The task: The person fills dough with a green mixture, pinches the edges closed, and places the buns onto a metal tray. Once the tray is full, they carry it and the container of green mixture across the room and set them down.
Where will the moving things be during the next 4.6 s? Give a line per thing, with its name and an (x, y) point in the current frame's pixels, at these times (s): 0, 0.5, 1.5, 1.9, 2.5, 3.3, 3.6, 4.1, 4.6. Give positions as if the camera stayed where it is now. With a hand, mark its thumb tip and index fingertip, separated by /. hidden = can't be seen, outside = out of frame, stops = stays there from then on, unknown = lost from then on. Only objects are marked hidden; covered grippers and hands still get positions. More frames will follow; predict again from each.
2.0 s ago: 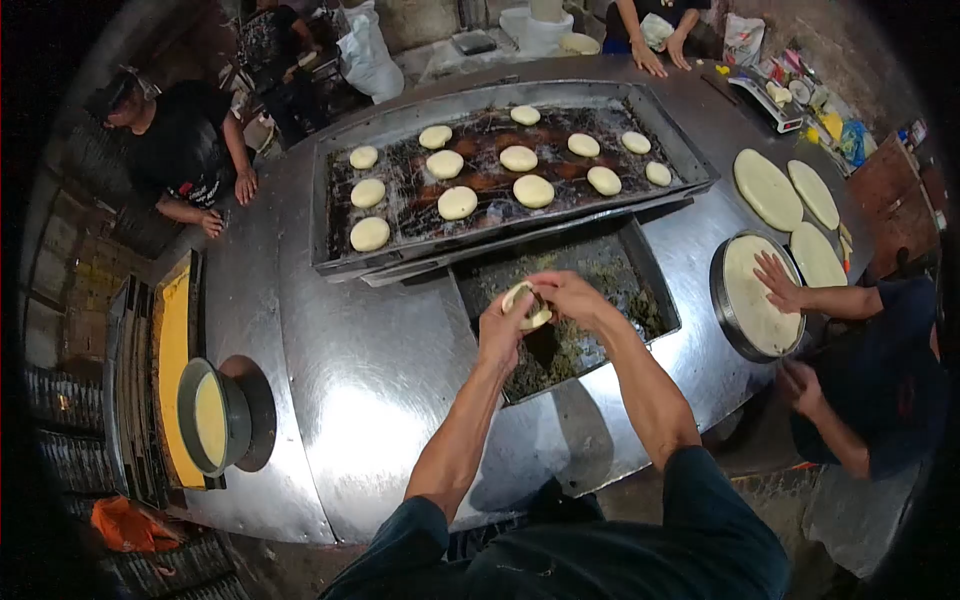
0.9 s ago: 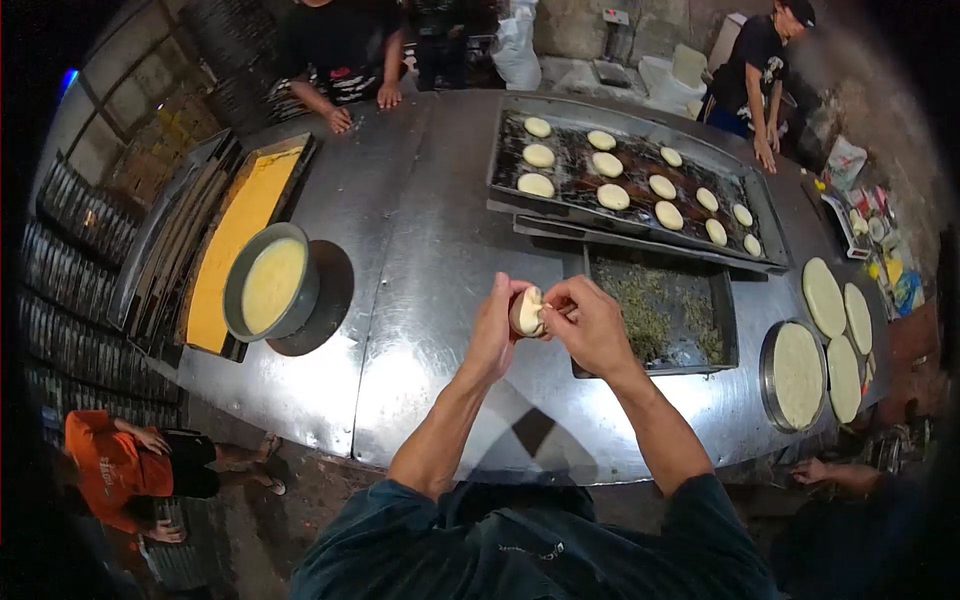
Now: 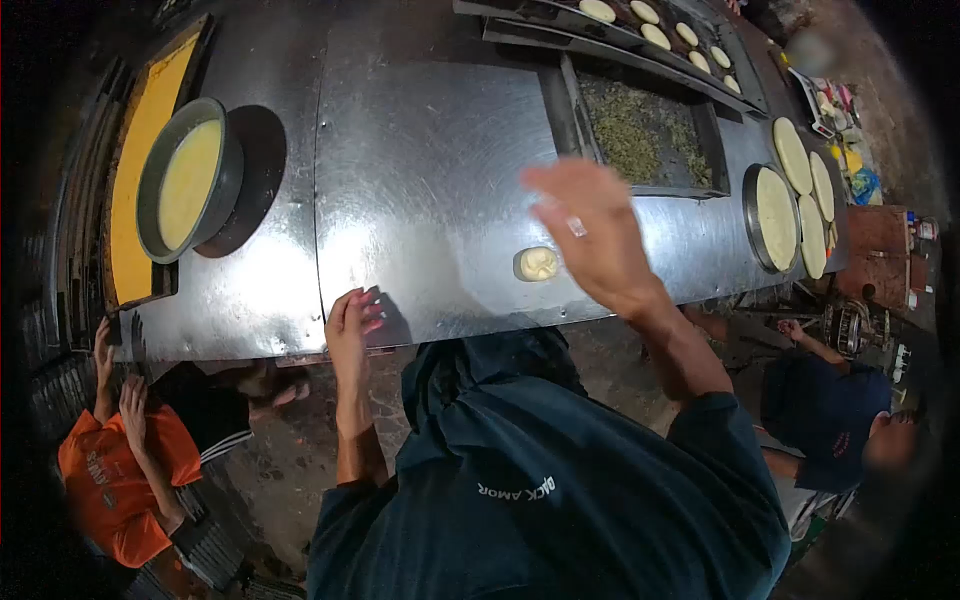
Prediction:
filled dough bun: (537, 264) (533, 270) (684, 78) (719, 30) hidden hidden hidden hidden hidden
metal tray of green mixture: (645, 132) (645, 132) (645, 132) (661, 168) (678, 196) (647, 237) (676, 274) (713, 332) (756, 330)
empty scorched metal baking tray: (615, 54) (615, 54) (615, 54) (615, 54) (615, 54) (615, 54) (738, 119) (740, 218) (709, 205)
left hand: (356, 297)/(365, 289) (404, 257)/(413, 252) (489, 204)/(488, 212) (544, 257)/(542, 252) (657, 326)/(643, 317) (664, 340)/(633, 346) (681, 371)/(647, 384) (718, 373)/(685, 379) (717, 366)/(691, 368)
right hand: (538, 225)/(530, 197) (538, 267)/(540, 249) outside (677, 226)/(683, 216) (676, 275)/(681, 269) (731, 136)/(721, 136) (772, 164)/(764, 156) (785, 256)/(775, 255) (744, 54)/(737, 46)

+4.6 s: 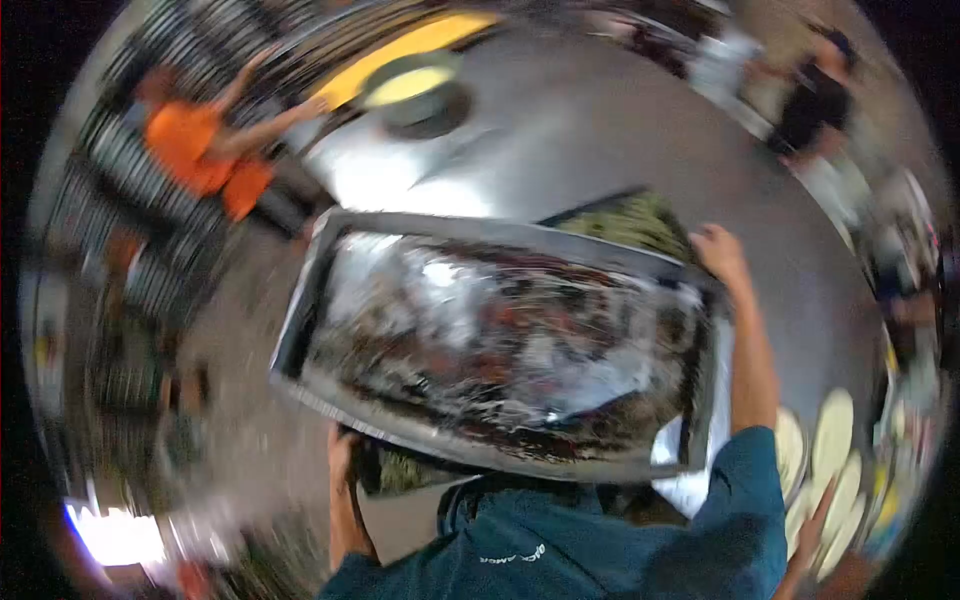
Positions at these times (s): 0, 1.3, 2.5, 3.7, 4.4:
metal tray of green mixture: (413, 466) (493, 445) (521, 449) (460, 438) (444, 418)
empty scorched metal baking tray: (502, 345) (480, 316) (499, 317) (474, 329) (476, 318)
left hand: (359, 433)/(348, 407) (444, 467)/(402, 448) (485, 474)/(435, 468) (426, 456)/(389, 440) (406, 435)/(379, 421)
right hand: (701, 239)/(711, 234) (601, 155)/(608, 157) (564, 167)/(567, 162) (592, 189)/(594, 185) (594, 198)/(600, 194)

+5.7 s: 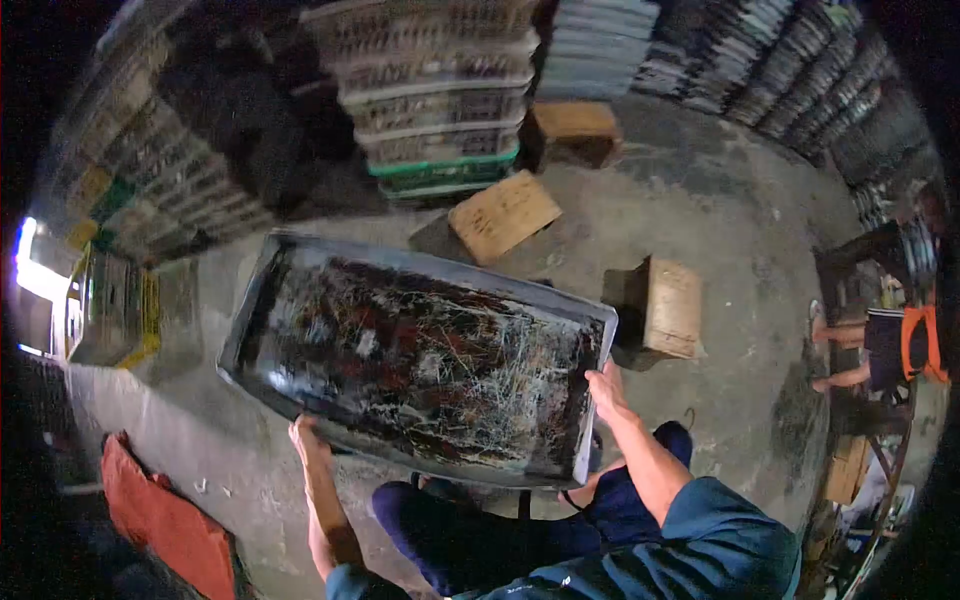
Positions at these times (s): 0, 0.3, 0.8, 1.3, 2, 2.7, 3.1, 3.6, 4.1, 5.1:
empty scorched metal baking tray: (420, 360) (392, 353) (465, 289) (600, 113) outside (534, 27) (526, 44) (520, 18) hidden hidden
left hand: (311, 419)/(306, 418) (296, 441)/(296, 442) (374, 266)/(377, 261) (512, 109)/(508, 107) outside (460, 61)/(456, 69) (494, 29)/(496, 48) (514, 6)/(512, 20) (553, 88)/(544, 105) unknown
right hand: (587, 375)/(597, 360) (660, 358)/(677, 314) (705, 481)/(711, 466) (763, 399)/(759, 390) (606, 35)/(591, 39) (572, 70)/(568, 72) (561, 82)/(565, 86) (554, 40)/(552, 43) (518, 37)/(523, 34) (337, 127)/(335, 138)

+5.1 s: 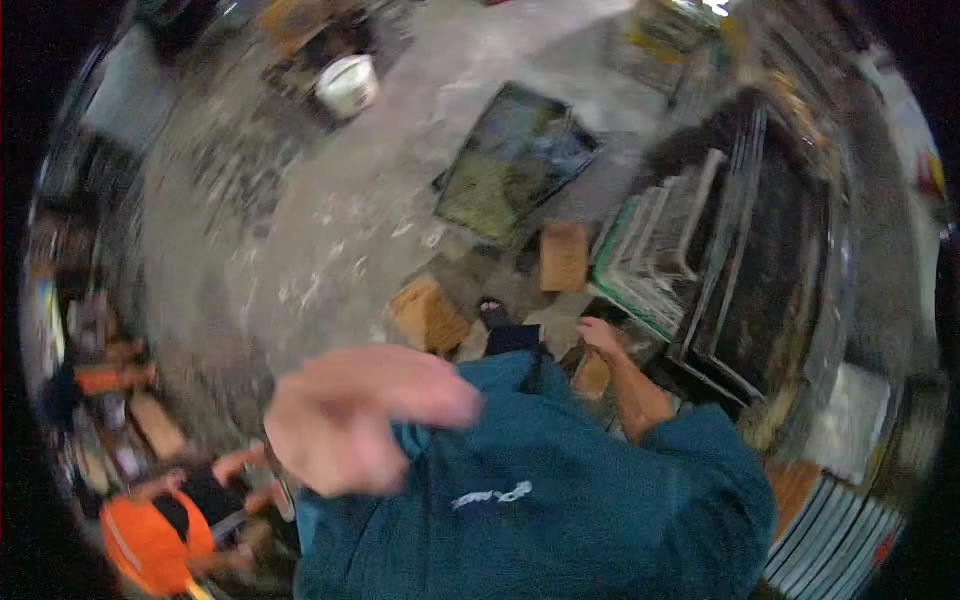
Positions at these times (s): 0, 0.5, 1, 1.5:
left hand: (371, 431)/(419, 385) (288, 367)/(294, 372) (211, 344)/(213, 341) (209, 380)/(215, 380)
right hand: (577, 327)/(579, 321) (450, 263)/(447, 265) (289, 202)/(287, 203) (209, 240)/(213, 241)

